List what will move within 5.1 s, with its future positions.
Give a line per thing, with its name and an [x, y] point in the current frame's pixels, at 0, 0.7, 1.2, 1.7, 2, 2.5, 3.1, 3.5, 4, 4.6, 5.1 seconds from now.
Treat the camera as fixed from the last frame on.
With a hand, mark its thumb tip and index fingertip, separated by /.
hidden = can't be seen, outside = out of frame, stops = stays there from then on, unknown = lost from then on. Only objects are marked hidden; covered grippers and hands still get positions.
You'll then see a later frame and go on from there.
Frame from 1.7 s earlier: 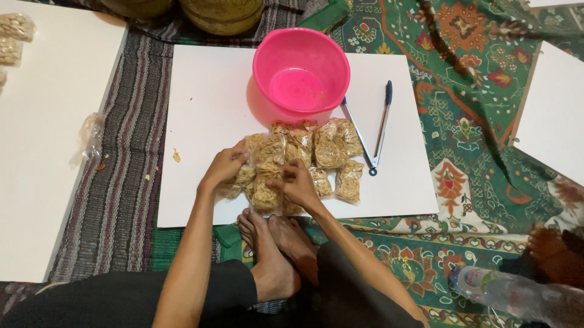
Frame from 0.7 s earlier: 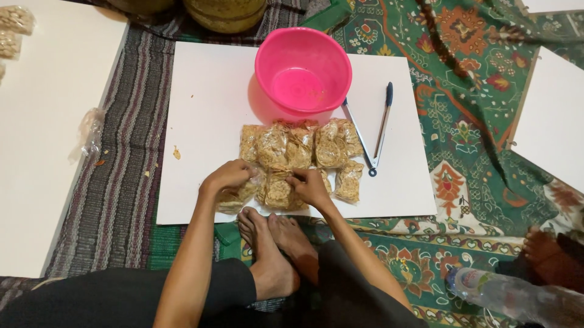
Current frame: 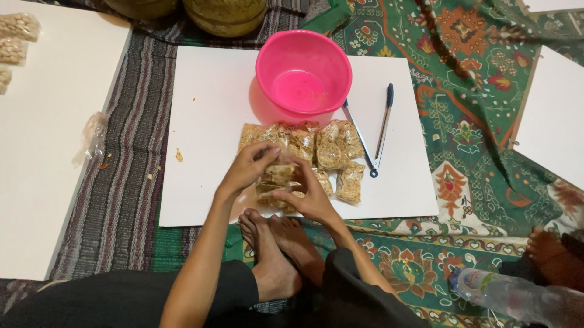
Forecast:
clear plastic bag of chips: [276, 185] [288, 181] [301, 179] [304, 181] [303, 178] [303, 180] [307, 182] [309, 181] [306, 183] [302, 187] [300, 190]
left hand: [281, 152]/[283, 155] [297, 160]/[290, 133] [311, 167]/[303, 153] [308, 170]/[311, 158] [306, 163]/[300, 151] [315, 172]/[311, 153] [315, 170]/[307, 156] [314, 172]/[309, 158] [315, 169]/[315, 159] [323, 192]/[316, 163] [316, 188]/[316, 169]
right hand: [274, 192]/[286, 155] [297, 175]/[301, 163] [311, 169]/[315, 162] [315, 171]/[316, 170] [312, 165]/[318, 155] [317, 167]/[322, 169] [316, 170]/[324, 170] [319, 170]/[320, 174] [311, 178]/[315, 176] [314, 177]/[318, 178] [317, 180]/[320, 162]

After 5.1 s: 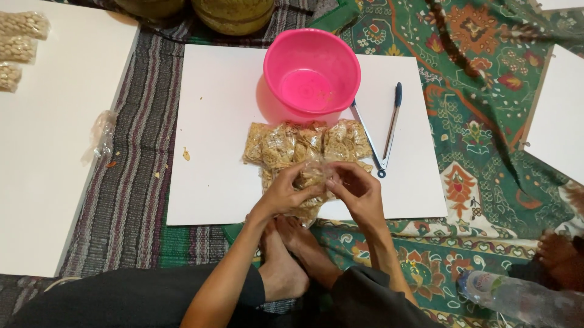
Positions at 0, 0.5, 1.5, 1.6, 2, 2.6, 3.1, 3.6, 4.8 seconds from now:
clear plastic bag of chips: [308, 191] [308, 188] [308, 193] [309, 191] [308, 185] [314, 186] [314, 189] [317, 188] [323, 189]
left hand: [324, 190]/[325, 171] [325, 196]/[326, 166] [325, 185]/[329, 173] [328, 189]/[329, 173] [320, 172]/[325, 161] [327, 175]/[330, 167] [327, 183]/[329, 172] [330, 194]/[330, 176] [330, 186]/[332, 172]
right hand: [326, 182]/[329, 164] [321, 183]/[324, 183] [325, 180]/[329, 176] [330, 177]/[332, 175] [329, 173]/[336, 157] [318, 178]/[326, 157] [330, 174]/[331, 173] [328, 177]/[330, 166] [324, 182]/[323, 181]

